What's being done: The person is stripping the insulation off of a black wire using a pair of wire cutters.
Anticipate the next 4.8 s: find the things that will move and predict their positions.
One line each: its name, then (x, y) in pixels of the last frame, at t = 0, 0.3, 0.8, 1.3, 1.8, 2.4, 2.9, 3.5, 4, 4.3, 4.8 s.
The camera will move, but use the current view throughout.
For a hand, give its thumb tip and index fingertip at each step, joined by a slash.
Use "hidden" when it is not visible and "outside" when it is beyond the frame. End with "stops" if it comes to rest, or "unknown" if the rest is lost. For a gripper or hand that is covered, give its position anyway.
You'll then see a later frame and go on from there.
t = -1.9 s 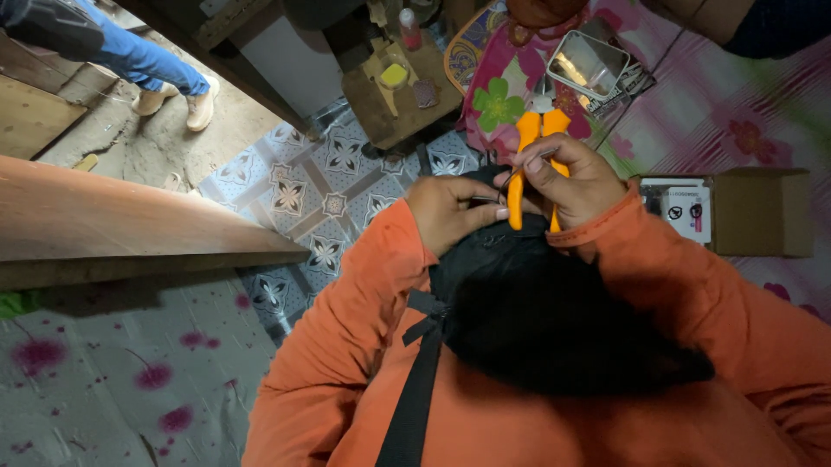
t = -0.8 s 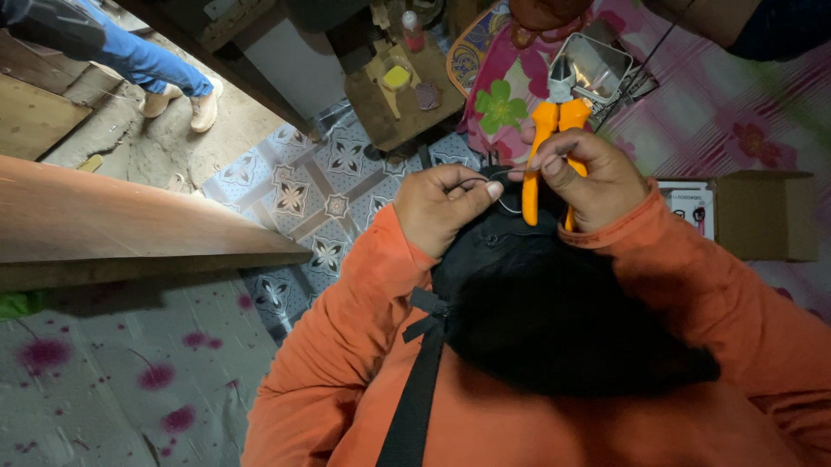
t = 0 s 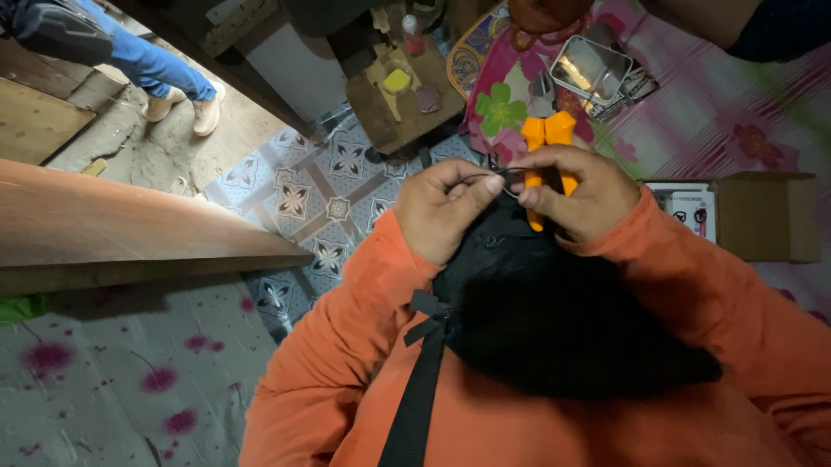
orange-handled wire cutters: (548, 132) (541, 130) (548, 126) (551, 126) (567, 122) (626, 180) (588, 257) (643, 193) (605, 187) (597, 129) (630, 120)
black wire: (506, 173) (505, 171) (505, 162) (511, 162) (521, 157) (464, 147) (490, 172) (492, 201) (485, 209) (542, 213) (543, 216)
left hand: (495, 187)/(496, 186) (499, 183)/(503, 177) (482, 160)/(490, 171) (488, 162)/(490, 166) (527, 182)/(520, 163) (454, 150)/(459, 135) (485, 177)/(474, 162) (504, 210)/(513, 148) (491, 218)/(500, 197) (523, 237)/(545, 204) (524, 238)/(543, 212)
right hand: (524, 199)/(514, 174) (515, 193)/(511, 180) (519, 181)/(513, 174) (525, 179)/(520, 170) (528, 176)/(528, 162) (606, 221)/(659, 120) (591, 299)/(579, 239) (651, 229)/(624, 179) (608, 228)/(591, 219) (592, 197)/(574, 176) (597, 194)/(581, 172)

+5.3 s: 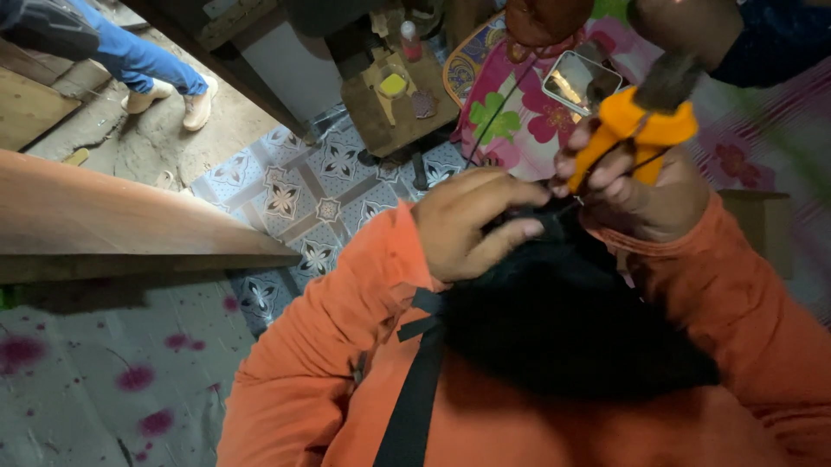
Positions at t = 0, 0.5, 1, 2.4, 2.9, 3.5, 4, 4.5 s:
orange-handled wire cutters: (645, 122) (616, 192) (591, 235) (579, 231) (579, 229) (581, 231) (589, 207) (662, 211)
black wire: (552, 210) (533, 203) (545, 229) (540, 227) (540, 226) (543, 226) (523, 201) (497, 171)
left hand: (538, 232)/(548, 197) (499, 211)/(511, 198) (511, 232)/(535, 215) (531, 231)/(525, 219) (532, 231)/(527, 220) (535, 232)/(527, 221) (524, 216)/(522, 195) (491, 181)/(482, 167)
right hand: (603, 197)/(593, 186) (608, 210)/(590, 177) (584, 260)/(557, 240) (568, 251)/(549, 240) (577, 249)/(558, 234) (579, 254)/(566, 239) (577, 252)/(556, 210) (658, 265)/(625, 224)

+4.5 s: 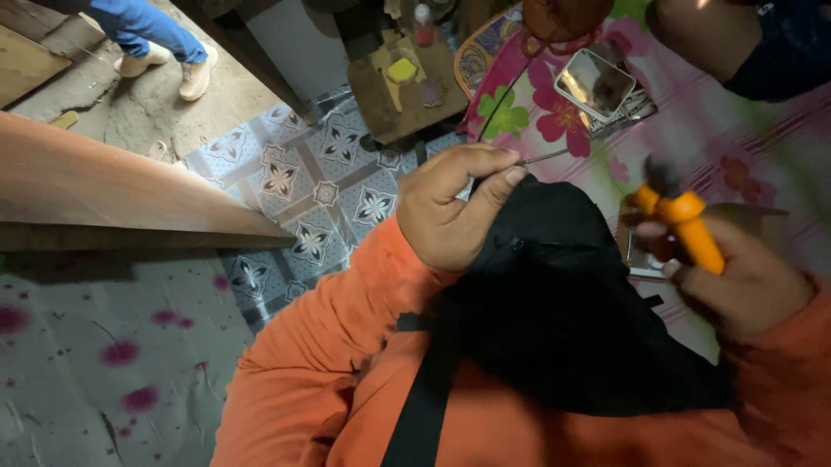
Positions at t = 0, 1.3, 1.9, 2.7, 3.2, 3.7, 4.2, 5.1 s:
orange-handled wire cutters: (680, 215) (632, 185) (611, 245) (714, 226) (625, 223) (575, 214) (561, 220) (599, 234)
black wire: (526, 162) (516, 146) (547, 200) (572, 189) (535, 161) (521, 183) (519, 187) (523, 200)
left hand: (518, 172)/(511, 157) (508, 173)/(508, 159) (532, 197)/(534, 190) (543, 200)/(557, 176) (531, 189)/(510, 166) (522, 200)/(507, 186) (523, 204)/(507, 191) (513, 214)/(517, 193)
right hand: (671, 269)/(641, 227) (589, 213)/(588, 194) (609, 293)/(580, 244) (649, 294)/(610, 258) (638, 281)/(592, 237) (562, 261)/(539, 217) (550, 261)/(528, 223) (604, 271)/(565, 223)

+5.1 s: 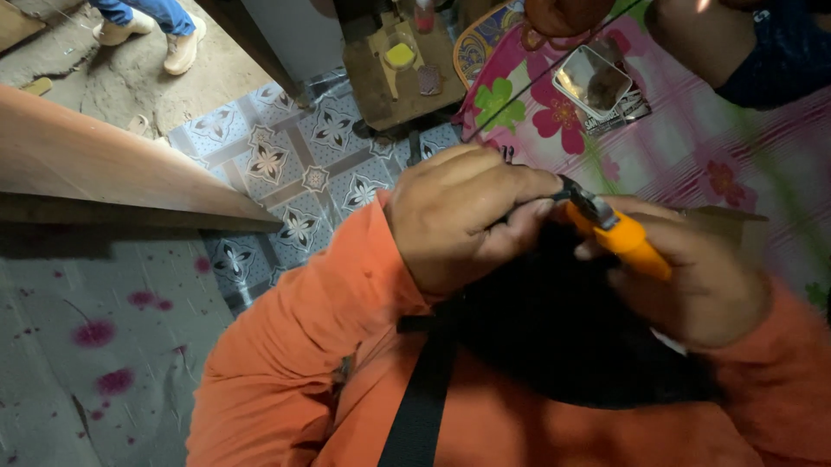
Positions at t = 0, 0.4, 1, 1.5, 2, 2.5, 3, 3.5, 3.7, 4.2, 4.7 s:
orange-handled wire cutters: (619, 236) (696, 217) (707, 216) (704, 219) (703, 228) (688, 224) (641, 210) (597, 201) (599, 203) (600, 209) (595, 231)
black wire: (558, 196) (577, 201) (588, 200) (587, 205) (589, 213) (578, 204) (534, 162) (537, 167) (537, 175) (525, 191) (555, 179)
left hand: (545, 210)/(555, 187) (541, 211)/(575, 184) (547, 203)/(586, 188) (575, 217)/(588, 195) (564, 224)/(584, 204) (558, 218)/(572, 191) (526, 174)/(529, 152) (529, 189)/(525, 179) (531, 194)/(529, 186) (533, 203)/(525, 192) (546, 202)/(551, 180)
right hand: (620, 274)/(585, 222) (719, 261)/(662, 248) (745, 252)/(688, 228) (741, 244)/(696, 243) (738, 254)/(682, 238) (722, 265)/(701, 258) (644, 281)/(625, 240) (606, 243)/(593, 207) (609, 245)/(599, 210) (617, 255)/(615, 226) (590, 276)/(577, 251)

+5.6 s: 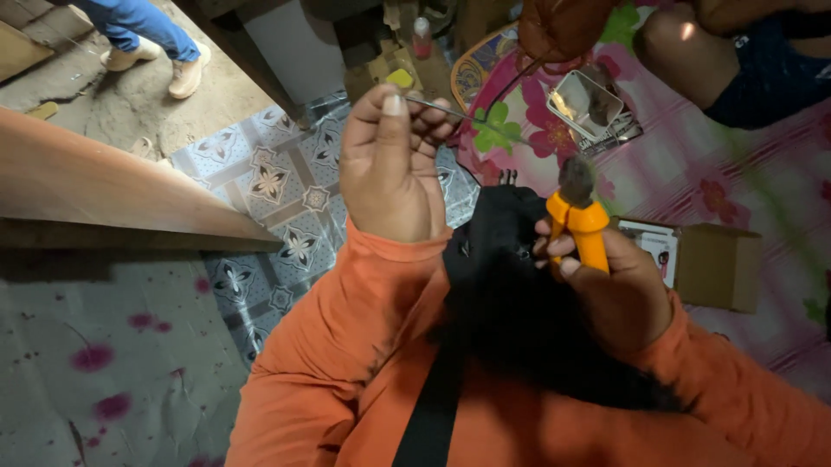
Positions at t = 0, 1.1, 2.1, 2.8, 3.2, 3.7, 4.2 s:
orange-handled wire cutters: (578, 217) (582, 244) (562, 148) (587, 140) (602, 134) (626, 139) (630, 148)
black wire: (441, 110) (507, 163) (533, 196) (526, 193) (523, 189) (525, 188) (531, 199)
left hand: (398, 107)/(406, 96) (496, 169)/(499, 156) (529, 214)/(537, 203) (521, 201)/(530, 192) (501, 181)/(509, 176) (484, 172)/(488, 167) (497, 183)/(511, 171)
right hand: (565, 266)/(558, 248) (569, 293)/(552, 254) (546, 202)/(542, 186) (557, 196)/(550, 181) (563, 186)/(562, 173) (578, 188)/(580, 178) (580, 193)/(582, 183)

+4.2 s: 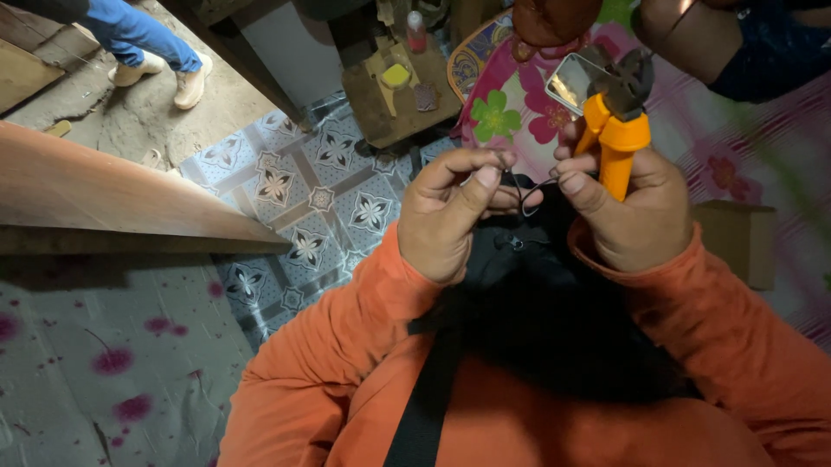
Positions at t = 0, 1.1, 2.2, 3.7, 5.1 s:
orange-handled wire cutters: (617, 130) (569, 129) (597, 139) (609, 157) (569, 188)
left hand: (484, 174)/(498, 161) (514, 196)/(523, 187) (477, 174)/(477, 163) (491, 191)/(479, 176) (509, 191)/(511, 169)
right hand: (568, 180)/(571, 169) (534, 185)/(538, 167) (552, 180)/(564, 184) (563, 196)/(573, 199) (533, 218)/(543, 206)

